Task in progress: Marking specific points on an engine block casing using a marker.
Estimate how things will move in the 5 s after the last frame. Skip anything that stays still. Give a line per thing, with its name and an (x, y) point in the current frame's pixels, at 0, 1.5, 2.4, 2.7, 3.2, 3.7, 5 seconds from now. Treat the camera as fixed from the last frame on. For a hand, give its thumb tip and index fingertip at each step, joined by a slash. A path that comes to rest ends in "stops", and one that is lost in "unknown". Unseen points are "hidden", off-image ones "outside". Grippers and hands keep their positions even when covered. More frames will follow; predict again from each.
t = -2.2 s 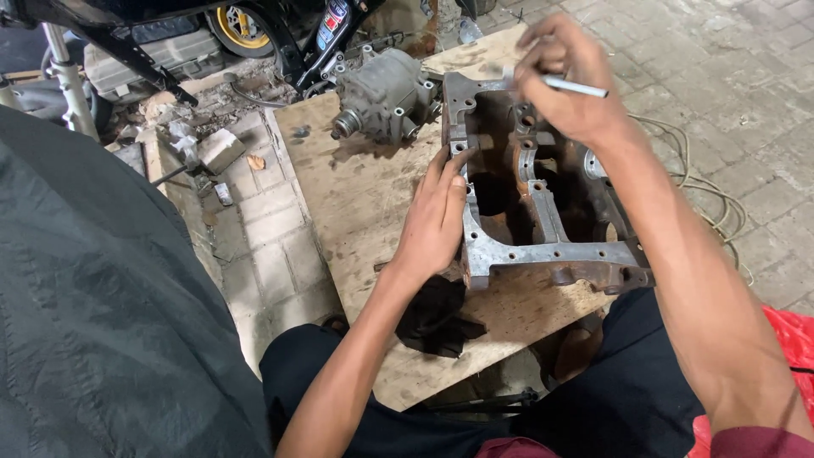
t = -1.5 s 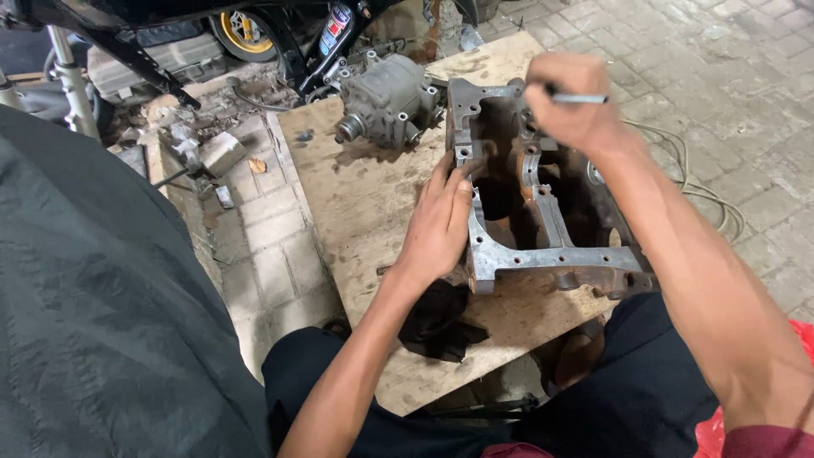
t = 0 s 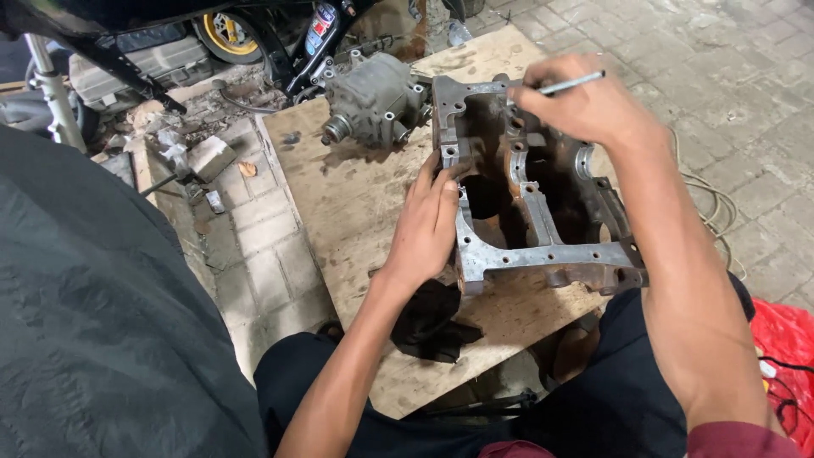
slim gray metal marking tool: (560, 87) (531, 103) (523, 110) (558, 91) (546, 111) (506, 118) (503, 80)
right hand: (520, 94)/(527, 94) (508, 87)/(511, 85) (511, 105)/(516, 118) (538, 77)/(538, 74) (514, 114)/(516, 96) (491, 111)/(510, 120) (474, 89)/(470, 98)

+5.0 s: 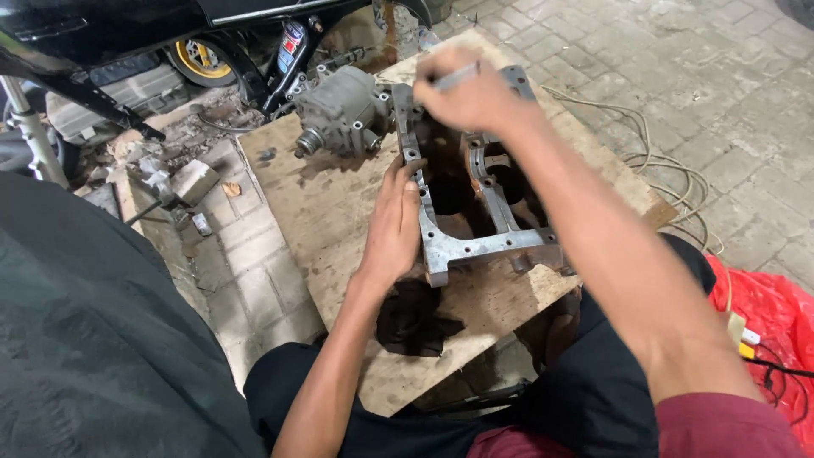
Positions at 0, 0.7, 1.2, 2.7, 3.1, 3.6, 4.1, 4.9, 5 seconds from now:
slim gray metal marking tool: (452, 79) (461, 103) (471, 99) (475, 77) (466, 82) (469, 71) (452, 87) (449, 107) (448, 108)
right hand: (424, 90)/(424, 98) (455, 113)/(456, 118) (452, 112)/(453, 113) (443, 82)/(453, 85) (438, 84)/(449, 87) (457, 68)/(463, 87) (449, 91)/(436, 97) (447, 116)/(446, 109) (444, 116)/(444, 107)

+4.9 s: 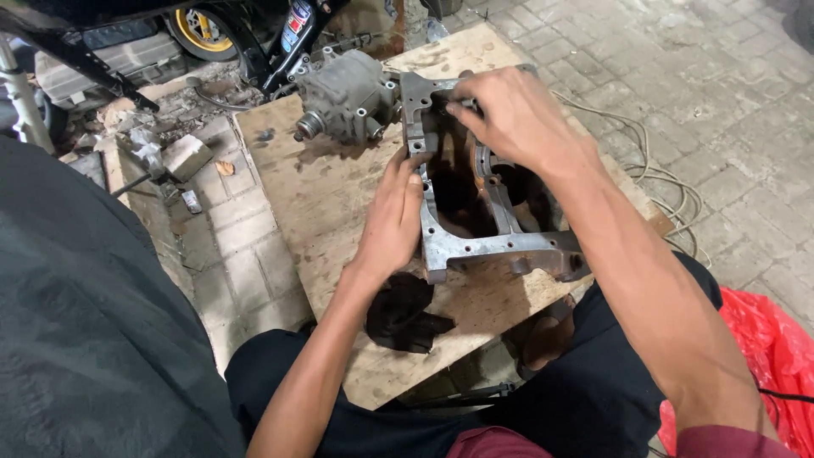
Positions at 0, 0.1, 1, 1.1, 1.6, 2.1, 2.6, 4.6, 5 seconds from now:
slim gray metal marking tool: (463, 102) (462, 103) (465, 105) (463, 108) (455, 108) (461, 96) (464, 94) (460, 41) (465, 76)
right hand: (460, 111)/(460, 104) (457, 111)/(457, 102) (457, 110)/(455, 103) (454, 113)/(455, 109) (451, 110)/(450, 108) (452, 98)/(456, 95) (452, 101)/(455, 99) outside/(463, 12) (453, 76)/(461, 86)

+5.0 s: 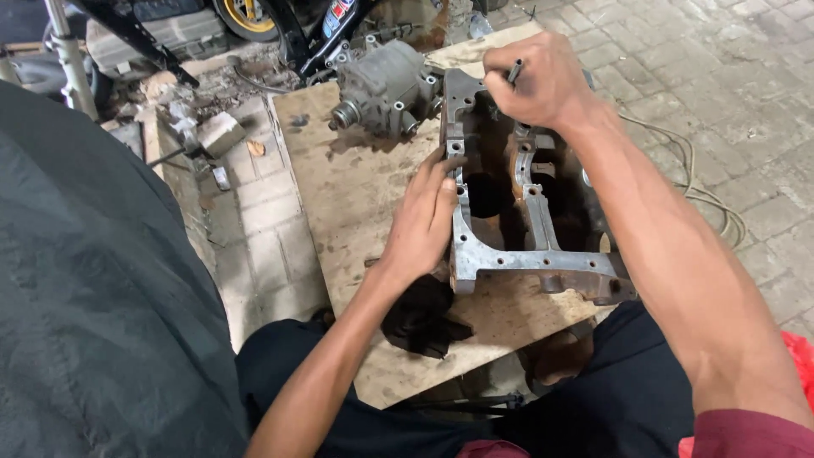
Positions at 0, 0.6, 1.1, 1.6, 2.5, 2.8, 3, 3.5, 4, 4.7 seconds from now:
slim gray metal marking tool: (513, 76) (516, 80) (516, 87) (532, 90) (561, 105) (535, 102) (524, 108) (518, 120) (522, 112) (554, 107)
left hand: (450, 185)/(461, 163) (445, 188)/(463, 173) (440, 191)/(458, 177) (442, 192)/(464, 185) (437, 187)/(467, 177) (439, 185)/(467, 175) (441, 188)/(466, 181) (441, 187)/(467, 182) (442, 188)/(469, 183) (445, 188)/(461, 176)
right hand: (500, 76)/(507, 87) (504, 53)/(512, 74) (503, 72)/(506, 69) (527, 65)/(520, 76) (541, 104)/(546, 105) (535, 93)/(525, 103) (511, 113)/(515, 109) (510, 126)/(508, 122) (513, 115)/(512, 108) (527, 101)/(532, 99)

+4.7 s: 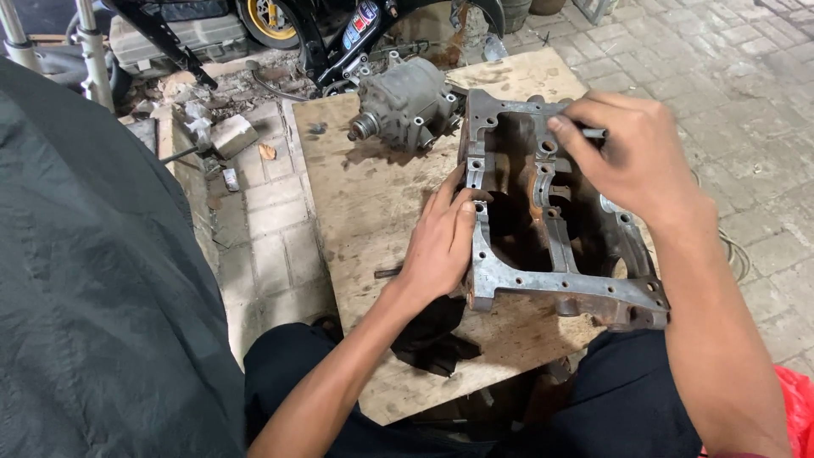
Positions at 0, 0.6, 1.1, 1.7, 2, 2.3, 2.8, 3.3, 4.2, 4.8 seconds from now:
slim gray metal marking tool: (584, 132) (546, 146) (547, 132) (549, 124) (551, 128) (553, 135) (557, 142) (554, 143) (550, 137) (542, 125)
right hand: (557, 125)/(562, 122) (543, 151)/(540, 140) (542, 131)/(553, 129) (542, 121)/(553, 118) (547, 128)/(553, 124) (550, 133)/(555, 128) (550, 140)/(552, 134) (545, 140)/(549, 137) (553, 137)/(560, 132) (553, 128)/(566, 128)

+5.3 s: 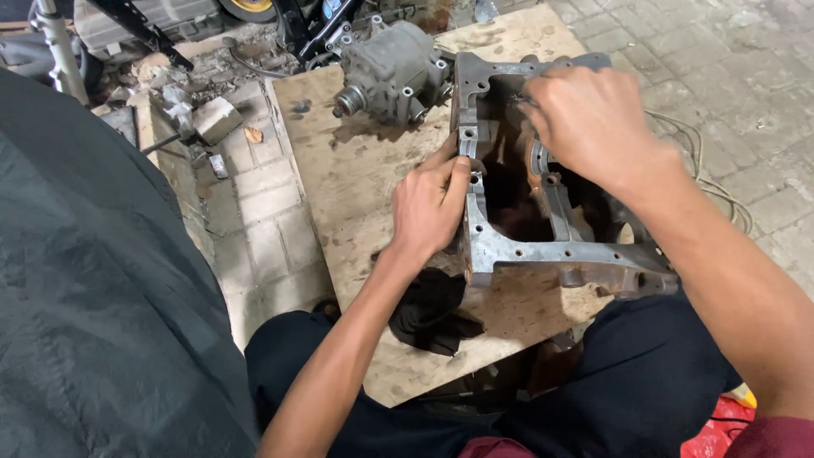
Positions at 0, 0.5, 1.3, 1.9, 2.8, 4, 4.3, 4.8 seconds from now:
slim gray metal marking tool: (525, 100) (530, 93) (537, 95) (528, 95) hidden (584, 52) (545, 90) (517, 96)
right hand: (537, 104)/(555, 106) (542, 100)/(548, 91) (551, 95)/(552, 94) (544, 100)/(552, 99) (537, 102)/(554, 104) (569, 65)/(554, 38) (566, 94)/(554, 74) (531, 99)/(545, 99)

